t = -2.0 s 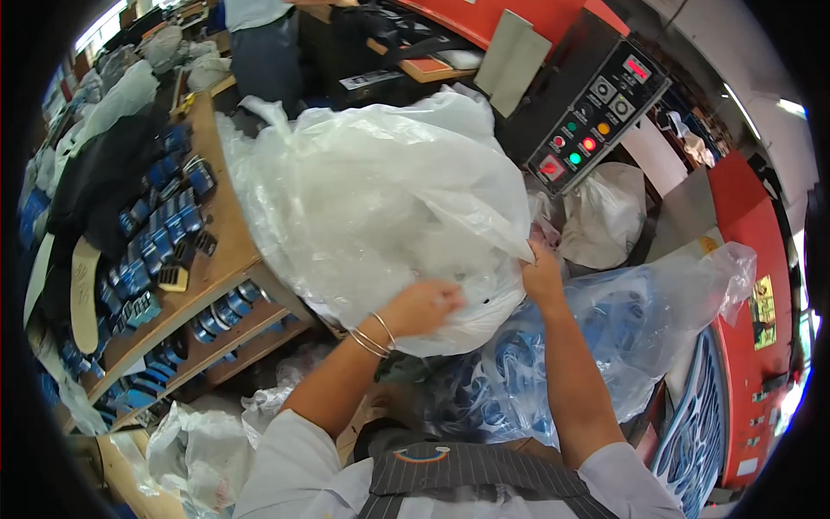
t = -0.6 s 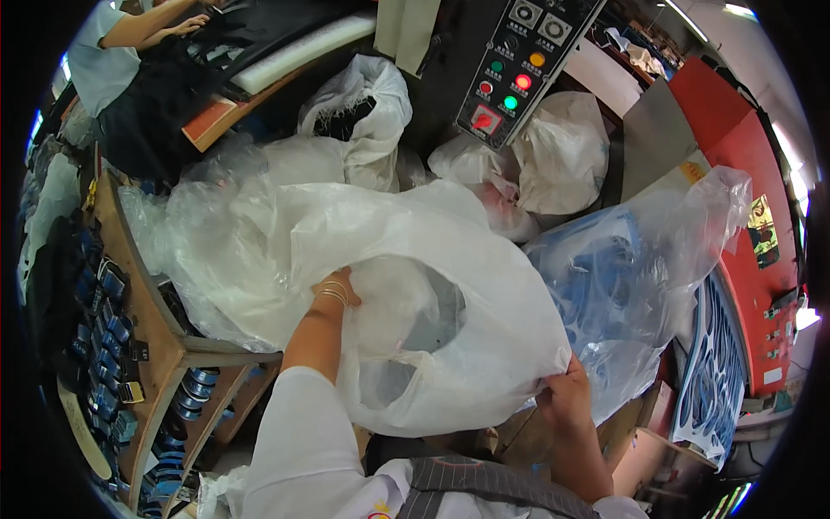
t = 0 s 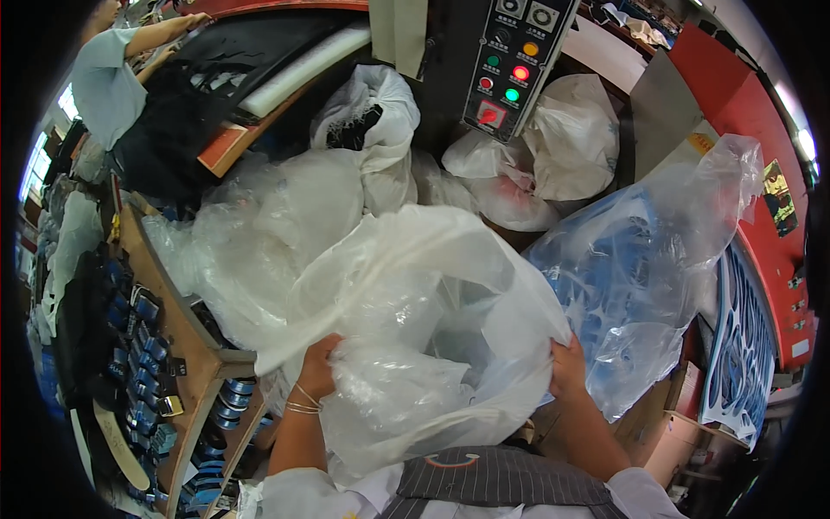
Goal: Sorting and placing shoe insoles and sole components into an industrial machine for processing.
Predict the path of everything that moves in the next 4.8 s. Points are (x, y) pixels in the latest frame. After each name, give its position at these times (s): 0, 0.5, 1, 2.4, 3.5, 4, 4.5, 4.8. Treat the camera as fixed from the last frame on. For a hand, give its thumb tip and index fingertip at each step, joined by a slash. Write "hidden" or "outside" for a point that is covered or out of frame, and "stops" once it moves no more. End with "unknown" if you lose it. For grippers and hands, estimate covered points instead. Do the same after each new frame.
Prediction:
white plastic bag: (447, 318) (457, 357) (479, 389) (527, 388) (475, 429) (557, 447) (603, 474) (668, 487)
crumpled clear plastic: (389, 363) (267, 292) (406, 265) (419, 267) (419, 267) hidden hidden hidden
left hand: (353, 361)/(352, 348) (313, 265)/(313, 258) (391, 305)/(395, 296) (481, 389)/(481, 376) (363, 307)/(357, 304) (535, 447)/(546, 433) (611, 461)/(609, 456) (693, 472)/(690, 471)
right hand: (548, 342)/(550, 322) (571, 437)/(568, 432) (574, 494)/(568, 487) (622, 455)/(605, 448) (566, 506)/(564, 496) (591, 474)/(596, 466) (612, 518)/outside outside

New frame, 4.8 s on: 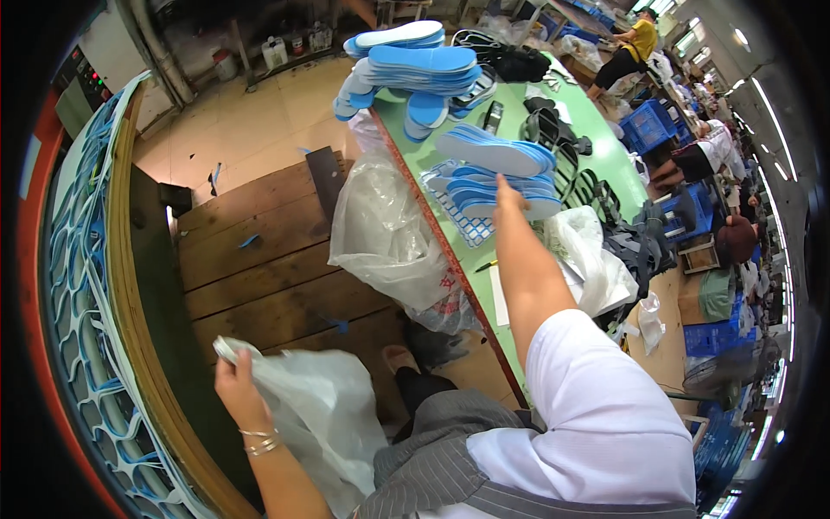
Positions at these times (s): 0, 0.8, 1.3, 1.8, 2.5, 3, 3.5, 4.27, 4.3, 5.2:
white plastic bag: (318, 415) (184, 166) (248, 99) (308, 81) (285, 101) (249, 76) (253, 41) (259, 44) (254, 45) (274, 64)
stack of blue and white insoles: (499, 195) (502, 255) (303, 218) (297, 146) (324, 96) hidden hidden hidden hidden hidden
stack of blue and white insoles: (495, 152) (495, 152) (495, 152) (495, 152) (488, 192) (295, 99) hidden hidden hidden hidden
stack of blue and white insoles: (420, 67) (420, 67) (420, 67) (420, 67) (420, 67) (420, 67) (435, 77) (334, 81) (320, 90) hidden
stack of blue and white insoles: (396, 36) (396, 36) (396, 36) (396, 36) (396, 36) (396, 36) (396, 36) (396, 36) (396, 36) (416, 51)
left hand: (241, 349)/(244, 347) (187, 149)/(188, 134) (257, 76)/(248, 90) (248, 107)/(257, 126) (206, 52)/(230, 57) (213, 54)/(240, 57) (189, 44)/(217, 51) (239, 36)/(253, 43) (239, 36)/(253, 44) (231, 53)/(242, 63)
right hand: (496, 176)/(528, 213) (513, 270)/(508, 262) (334, 249)/(315, 231) (325, 148)/(316, 156) (506, 196)/(499, 205) (319, 160)/(330, 145) (443, 69)/(447, 110) (371, 86)/(353, 104) (353, 89)/(339, 111) (422, 53)/(420, 58)

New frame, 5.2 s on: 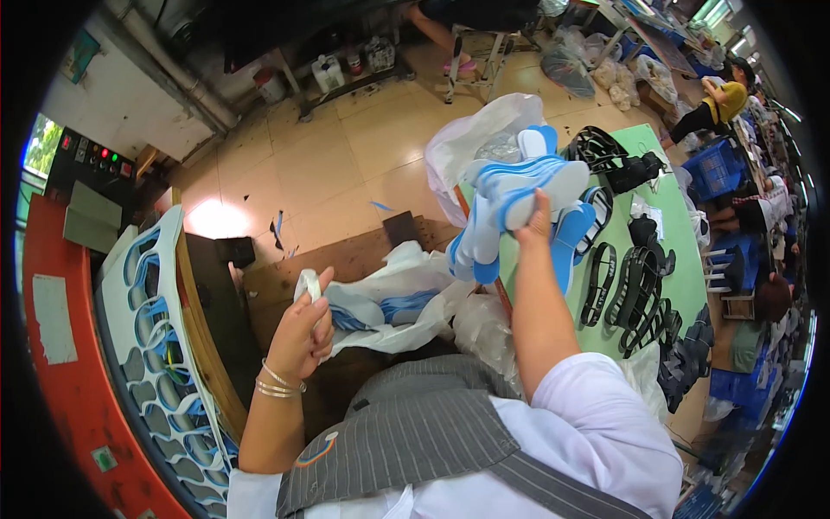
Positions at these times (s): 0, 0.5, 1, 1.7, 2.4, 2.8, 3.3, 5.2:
white plastic bag: (389, 305) (401, 288) (403, 296) (390, 290) (362, 313) (377, 296) (399, 293) (486, 339)
stack of blue and white insoles: (529, 186) (393, 325) hidden hidden hidden hidden hidden hidden
stack of blue and white insoles: (571, 240) (571, 240) (561, 251) (423, 339) hidden hidden hidden hidden
stack of blue and white insoles: (476, 244) (476, 244) (476, 244) (476, 244) (477, 229) (417, 328) hidden hidden
left hand: (323, 299)/(332, 276) (350, 303)/(356, 276) (335, 308)/(344, 285) (366, 324)/(367, 296) (324, 339)/(326, 310) (345, 325)/(346, 299) (313, 350)/(314, 325) unknown
right hand: (536, 189)/(528, 181) (462, 272)/(449, 275) (531, 269)/(574, 250) (443, 292)/(431, 311) (478, 242)/(510, 223) (426, 310)/(414, 323) (519, 191)/(559, 159) (574, 295)/(613, 285)

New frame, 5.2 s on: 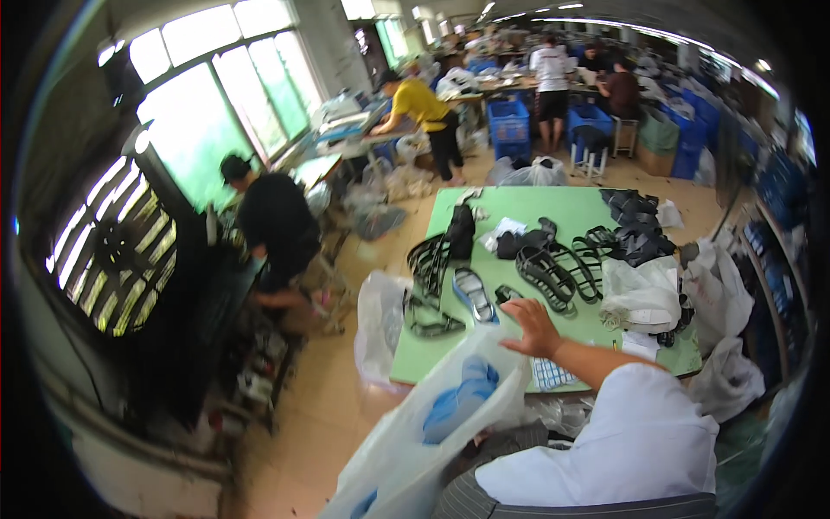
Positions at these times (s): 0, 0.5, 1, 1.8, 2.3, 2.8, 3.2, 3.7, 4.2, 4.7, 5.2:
white plastic bag: (428, 435) (393, 360) (428, 339) (458, 343) (451, 347) (432, 348) (426, 352) (480, 377) (500, 366) (479, 377) (481, 378)
right hand: (502, 346)/(509, 312) (489, 319)/(475, 307) (595, 262)/(576, 275) (424, 352)/(434, 323) (418, 347)/(419, 340) (440, 369)/(441, 362) (444, 366)/(440, 345) (448, 346)/(474, 323) (426, 305)/(432, 298) (403, 325)/(407, 308) (441, 304)/(421, 319)

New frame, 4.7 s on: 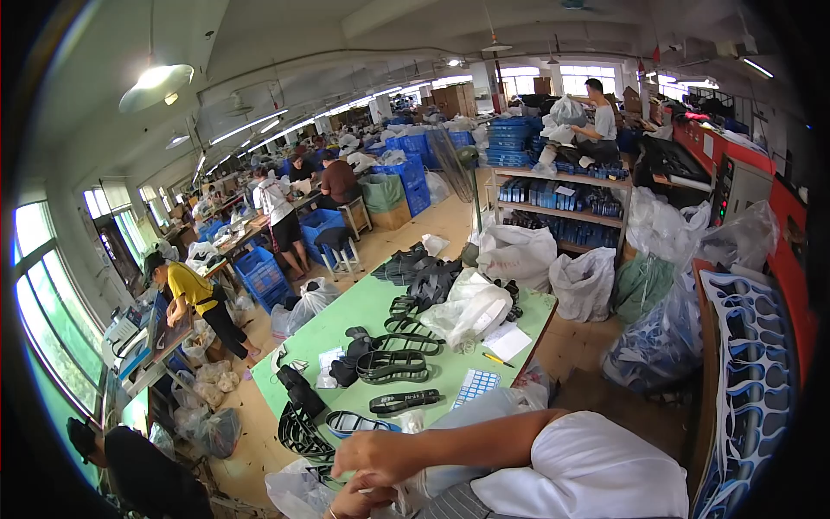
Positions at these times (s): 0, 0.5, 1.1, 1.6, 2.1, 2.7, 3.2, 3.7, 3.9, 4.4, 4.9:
white plastic bag: (447, 461) (448, 460) (447, 439) (418, 461) (386, 470) (397, 485) (380, 502) (371, 497) (373, 492) (378, 484) (390, 484)
left hand: (390, 491)/(392, 481) (383, 479)/(367, 466) (388, 487)/(377, 487) (397, 480)/(389, 494) (407, 474)/(419, 475) (419, 499)/(426, 503) (371, 473)/(393, 477) (416, 473)/(413, 471) (408, 469)/(399, 464) (393, 480)/(410, 481) (391, 481)/(389, 473)
right hand: (360, 489)/(347, 476) (360, 452)/(358, 476) (357, 472)/(362, 482) (388, 423)/(396, 421) (349, 417)/(366, 423) (422, 385)/(427, 393) (364, 467)/(369, 469) (380, 475)/(370, 461) (393, 467)/(393, 464) (412, 487)/(406, 485) (380, 471)/(379, 468)

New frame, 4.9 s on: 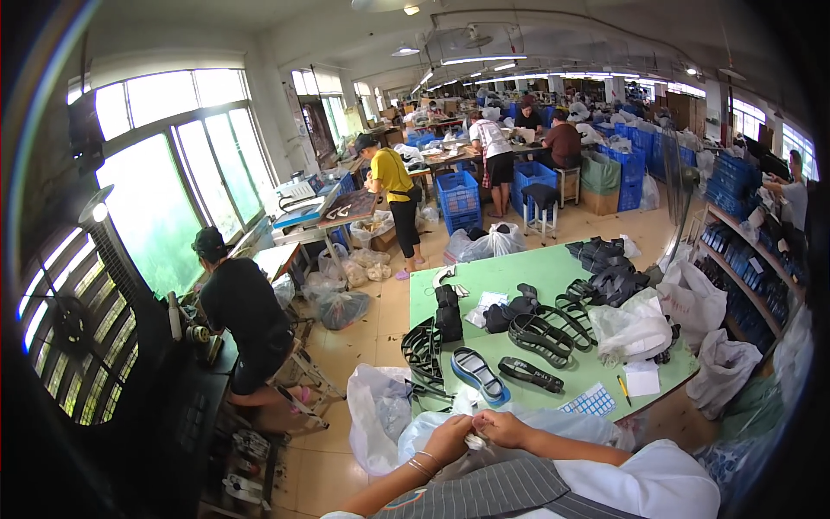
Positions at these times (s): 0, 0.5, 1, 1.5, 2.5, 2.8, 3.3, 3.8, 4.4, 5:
white plastic bag: (473, 439) (498, 443) (536, 435) (511, 432) (522, 428) stops
sheet of blue-bordered labels: (587, 402) (587, 402) (587, 402) (587, 402) (592, 390) (576, 350) (469, 390) (460, 405) (463, 411) (558, 366)
left hand: (473, 437)/(477, 429) (468, 447)/(473, 440) (464, 447)/(466, 443) (470, 456)/(480, 451) (467, 440)/(462, 424) (517, 402)/(506, 376) (444, 398)/(453, 395) (442, 414)/(447, 405) (439, 423)/(443, 416) (409, 429)/(402, 419)
right hand: (474, 423)/(473, 419) (454, 425)/(460, 428) (448, 432)/(459, 432) (465, 414)/(473, 417) (606, 388)/(610, 380) (593, 360)/(584, 354) (469, 408)/(463, 388) (463, 428)/(459, 420) (466, 431)/(465, 426) (570, 357)/(583, 334)

